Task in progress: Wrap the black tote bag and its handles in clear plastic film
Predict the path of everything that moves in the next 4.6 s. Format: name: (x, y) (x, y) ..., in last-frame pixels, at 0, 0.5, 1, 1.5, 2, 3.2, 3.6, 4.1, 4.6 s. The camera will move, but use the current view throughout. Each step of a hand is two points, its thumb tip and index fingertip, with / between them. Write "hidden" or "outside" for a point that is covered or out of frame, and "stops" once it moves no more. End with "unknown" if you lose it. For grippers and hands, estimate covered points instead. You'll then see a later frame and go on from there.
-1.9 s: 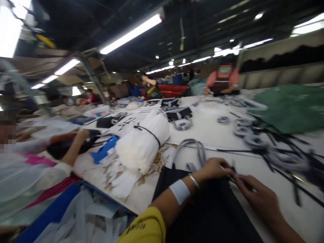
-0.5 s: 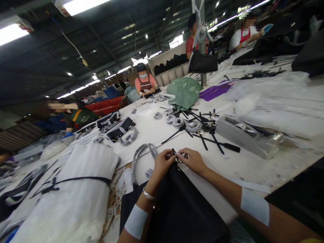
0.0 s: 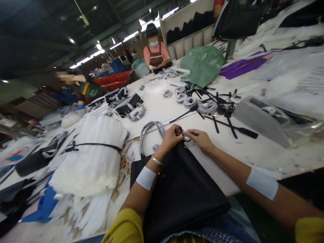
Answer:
black tote bag: (177, 188) (178, 184) (181, 184) (180, 185) (179, 182) (177, 179) (177, 176) (173, 188) (173, 188)
thin black strap with wrapped tag: (184, 134) (186, 135) (185, 134) (186, 135) (184, 135) (183, 137) (192, 128) (214, 118) (216, 134)
left hand: (182, 136)/(182, 130) (186, 135)/(183, 134) (179, 136)/(180, 133) (184, 133)/(186, 133) (177, 130)/(179, 129) (181, 136)/(180, 132) (175, 130)/(174, 130) (146, 172)/(150, 166) (145, 182)/(153, 175)
right hand: (186, 132)/(184, 133) (187, 131)/(186, 131) (187, 132)/(186, 134) (184, 137)/(185, 134) (186, 134)/(186, 135) (187, 134)/(185, 138) (196, 124)/(193, 130) (214, 116)/(213, 122) unknown

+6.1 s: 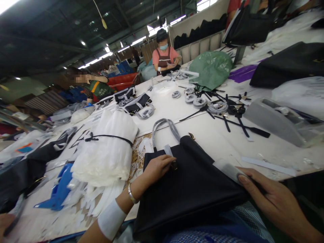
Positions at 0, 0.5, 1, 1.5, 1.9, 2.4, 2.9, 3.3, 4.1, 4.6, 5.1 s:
black tote bag: (187, 182) (187, 183) (184, 185) (182, 186) (181, 186) (180, 183) (177, 180) (184, 183) (190, 183) stops
thin black strap with wrapped tag: (232, 173) (218, 132) stops
left hand: (171, 165)/(178, 160) (170, 157)/(172, 156) (169, 157)/(170, 154) (167, 152)/(170, 150) (163, 150)/(168, 148) (161, 161)/(170, 154) (160, 176)/(164, 165) (167, 169)/(172, 162) (170, 162)/(170, 166) (171, 173)/(178, 168) (172, 164)/(177, 159)
right hand: (240, 179)/(231, 171) (223, 135)/(221, 138) (166, 153)/(165, 153) (169, 150)/(167, 152) (174, 167)/(170, 170) (179, 179)/(173, 182) (200, 169)/(193, 162) (208, 163)/(204, 148) (214, 160)/(206, 150) stops

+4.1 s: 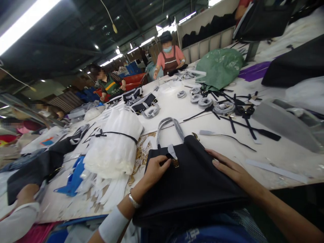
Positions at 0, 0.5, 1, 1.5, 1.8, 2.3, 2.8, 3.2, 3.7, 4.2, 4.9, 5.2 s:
black tote bag: (188, 181) (188, 183) (188, 183) (186, 185) (184, 185) (179, 188) (180, 188) (181, 185) (178, 186) (179, 186) (180, 186) (182, 186)
left hand: (171, 160)/(171, 164) (171, 171)/(179, 166) (173, 163)/(178, 158) (171, 160)/(177, 154) (171, 160)/(177, 152) (171, 156)/(177, 156) (169, 164)/(179, 161) (171, 165)/(180, 161) (175, 167)/(179, 163) (174, 162)/(180, 160) (176, 167)/(178, 163) (174, 166)/(177, 164)
right hand: (213, 161)/(207, 150) (212, 161)/(206, 152) (214, 161)/(207, 152) (188, 170)/(178, 164) (177, 166)/(175, 167) (181, 175)/(173, 176) (182, 187)/(178, 192) (183, 184)/(176, 186) (183, 184)/(179, 189) (183, 187)/(177, 192) (181, 188)/(175, 183) (182, 184)/(176, 176)

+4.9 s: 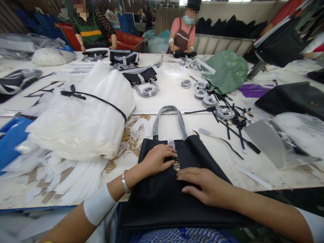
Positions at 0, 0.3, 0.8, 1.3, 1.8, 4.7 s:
black tote bag: (180, 184) (180, 184) (184, 185) (189, 190) (183, 188) (193, 166)
left hand: (174, 162)/(178, 158) (173, 160)/(176, 158) (171, 171)/(179, 161) (177, 172)/(181, 160) (145, 176)/(136, 159) (153, 202)/(142, 169)
right hand: (184, 188)/(176, 181) (182, 182)/(174, 172) (214, 169)/(209, 154) (227, 175)/(217, 160) unknown

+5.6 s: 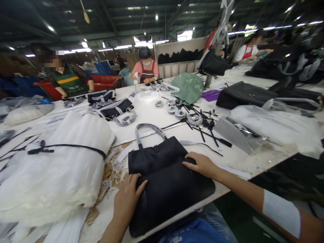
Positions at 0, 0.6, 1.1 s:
left hand: (144, 181)/(142, 175) (156, 188)/(162, 175) (160, 185)/(163, 172)
right hand: (184, 164)/(185, 161) (199, 128)/(198, 128) (180, 180)/(173, 165)

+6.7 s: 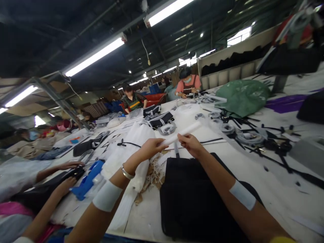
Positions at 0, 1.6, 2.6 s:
left hand: (168, 146)/(166, 147) (138, 168)/(134, 161) (98, 155)/(101, 151)

